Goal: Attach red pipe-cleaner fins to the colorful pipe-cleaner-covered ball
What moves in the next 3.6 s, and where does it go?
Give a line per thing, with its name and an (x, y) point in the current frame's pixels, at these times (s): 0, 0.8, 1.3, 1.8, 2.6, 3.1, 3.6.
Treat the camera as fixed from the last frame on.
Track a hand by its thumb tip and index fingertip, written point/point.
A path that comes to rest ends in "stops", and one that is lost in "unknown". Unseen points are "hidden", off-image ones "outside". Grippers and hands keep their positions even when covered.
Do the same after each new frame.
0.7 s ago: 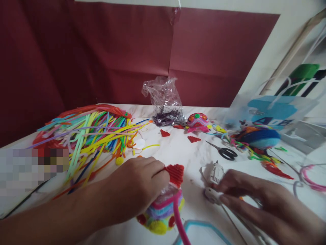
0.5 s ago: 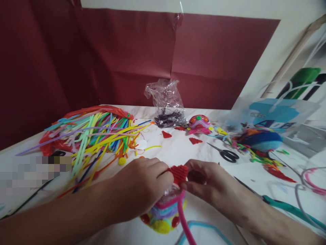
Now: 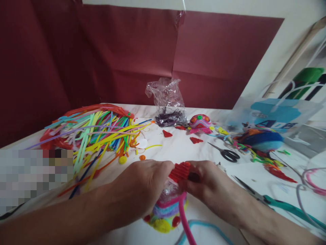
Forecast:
red triangular pipe-cleaner fin: (180, 172) (180, 175) (179, 176) (180, 175) (180, 176) (181, 177) (185, 183)
left hand: (164, 176)/(171, 172) (161, 179)/(168, 177) (160, 177)/(168, 180) (163, 184)/(171, 184) (164, 214)/(169, 176) (162, 210)/(170, 174) (166, 214)/(176, 178)
right hand: (177, 182)/(181, 191) (179, 182)/(183, 192) (177, 184)/(178, 193) (182, 187)/(184, 194) (178, 187)/(184, 194) (179, 191)/(186, 199) (188, 174)/(189, 186)

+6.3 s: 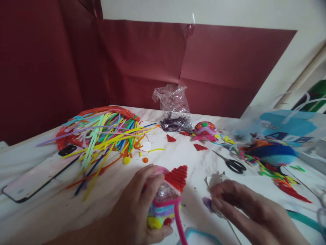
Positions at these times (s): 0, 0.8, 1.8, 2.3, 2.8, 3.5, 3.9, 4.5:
colorful pipe-cleaner-covered ball: (162, 201) (163, 201) (163, 203) (160, 203) (159, 202) (157, 202) (155, 204) (153, 203)
red triangular pipe-cleaner fin: (177, 178) (178, 180) (180, 182) (175, 181) (172, 180) (172, 180) (170, 181) (169, 180)
left hand: (162, 219)/(165, 177) (162, 219)/(165, 178) (164, 220)/(167, 180) (160, 220)/(162, 179) (162, 228)/(158, 179) (162, 171)/(162, 171) (157, 181)/(155, 178) (161, 178)/(163, 168)
right hand: (207, 195)/(202, 188) (177, 183)/(181, 193) (179, 192)/(183, 197) (171, 193)/(179, 198) (169, 193)/(182, 198) (170, 196)/(180, 200) (170, 201)/(178, 204) (166, 198)/(180, 197)

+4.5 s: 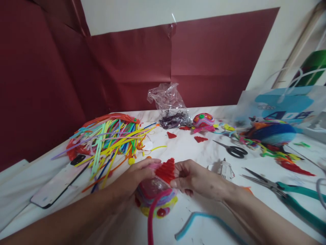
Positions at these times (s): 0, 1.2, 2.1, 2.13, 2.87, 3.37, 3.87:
red triangular pipe-cleaner fin: (167, 171) (168, 175) (169, 174) (169, 174) (168, 173) (168, 174) (157, 174)
left hand: (159, 171)/(162, 162) (158, 176)/(160, 166) (159, 173)/(161, 165) (159, 172)/(161, 165) (160, 172)/(162, 164) (158, 177)/(164, 164) unknown
right hand: (164, 186)/(179, 184) (173, 186)/(178, 191) (213, 182)/(213, 192) (221, 182)/(219, 190) (199, 195)/(192, 186) (174, 182)/(173, 187) (165, 184)/(162, 189)

